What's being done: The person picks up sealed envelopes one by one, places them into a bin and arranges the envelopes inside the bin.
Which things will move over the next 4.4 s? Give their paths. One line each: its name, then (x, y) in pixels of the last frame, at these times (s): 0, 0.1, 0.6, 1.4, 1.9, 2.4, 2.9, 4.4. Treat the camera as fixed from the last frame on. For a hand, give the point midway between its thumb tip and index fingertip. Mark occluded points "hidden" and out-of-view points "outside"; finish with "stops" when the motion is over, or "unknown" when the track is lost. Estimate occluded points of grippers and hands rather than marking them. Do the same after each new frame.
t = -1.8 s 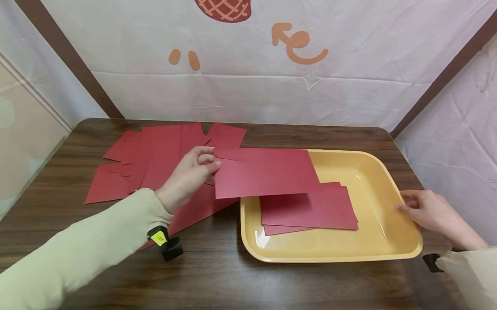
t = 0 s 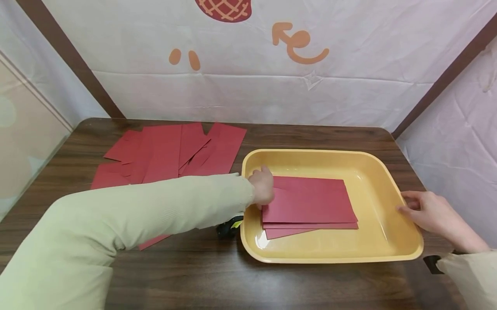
red envelope: (215, 154) (215, 154) (215, 154) (215, 154) (215, 154) (215, 154) (216, 154) (204, 170)
left hand: (256, 184) (256, 186) (258, 186) (206, 184) (177, 181) (191, 170) (199, 170) (178, 177)

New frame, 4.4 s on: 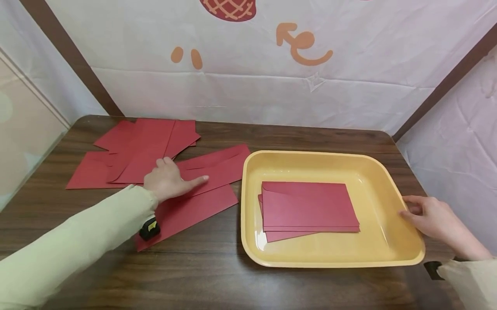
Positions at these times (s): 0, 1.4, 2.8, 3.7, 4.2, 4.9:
red envelope: (205, 171) (199, 174) (199, 166) (189, 145) (210, 153) (259, 165)
left hand: (178, 177) (167, 171) (148, 153) (136, 147) (157, 147) (204, 160)

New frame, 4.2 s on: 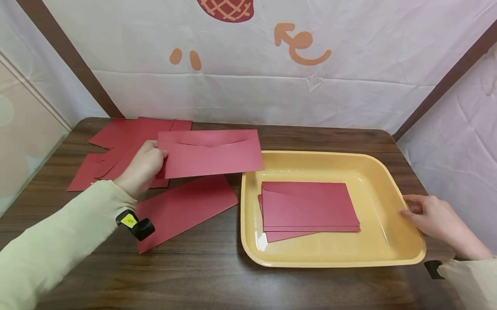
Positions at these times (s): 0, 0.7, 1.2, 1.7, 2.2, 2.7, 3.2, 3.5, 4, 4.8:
red envelope: (210, 153) (258, 165) (289, 183) (304, 194) (307, 199) stops
red envelope: (185, 211) (185, 211) (185, 211) (185, 211) (185, 211) (185, 211) (185, 211) (185, 211) (187, 209) (187, 199)
left hand: (156, 148) (203, 161) (241, 166) (260, 177) (258, 183) (259, 187) (257, 189) (256, 178) (206, 194) (199, 194)

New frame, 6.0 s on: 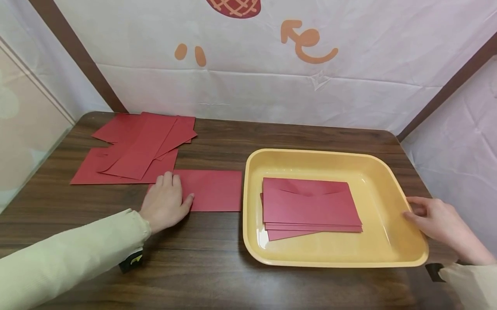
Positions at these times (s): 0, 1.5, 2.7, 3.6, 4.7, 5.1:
red envelope: (193, 190) (191, 190) (190, 182) (195, 160) (278, 184) (299, 195)
left hand: (175, 192) (160, 178) (141, 153) (139, 138) (225, 164) (251, 171)

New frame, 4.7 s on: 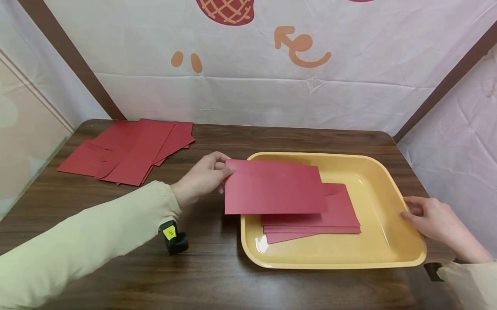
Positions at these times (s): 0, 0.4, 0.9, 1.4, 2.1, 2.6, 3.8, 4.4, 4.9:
red envelope: (274, 187) (296, 197) (308, 202) stops
red envelope: (138, 152) (138, 152) (138, 152) (138, 152) (138, 152) (138, 152) (142, 149) (142, 149) (148, 150)
left hand: (222, 167) (248, 174) (261, 179) (260, 182) (261, 187) (263, 175) (131, 157) (122, 165) (126, 170)

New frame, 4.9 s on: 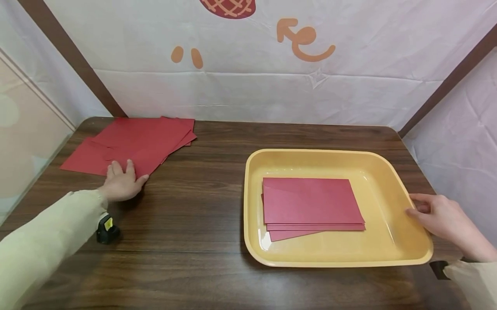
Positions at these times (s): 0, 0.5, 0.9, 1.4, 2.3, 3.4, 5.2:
red envelope: (149, 148) (164, 158) (160, 165) (160, 166) (170, 177) (173, 176) hidden
left hand: (128, 168) (134, 172) (134, 174) (129, 157) (146, 178) (134, 167) unknown

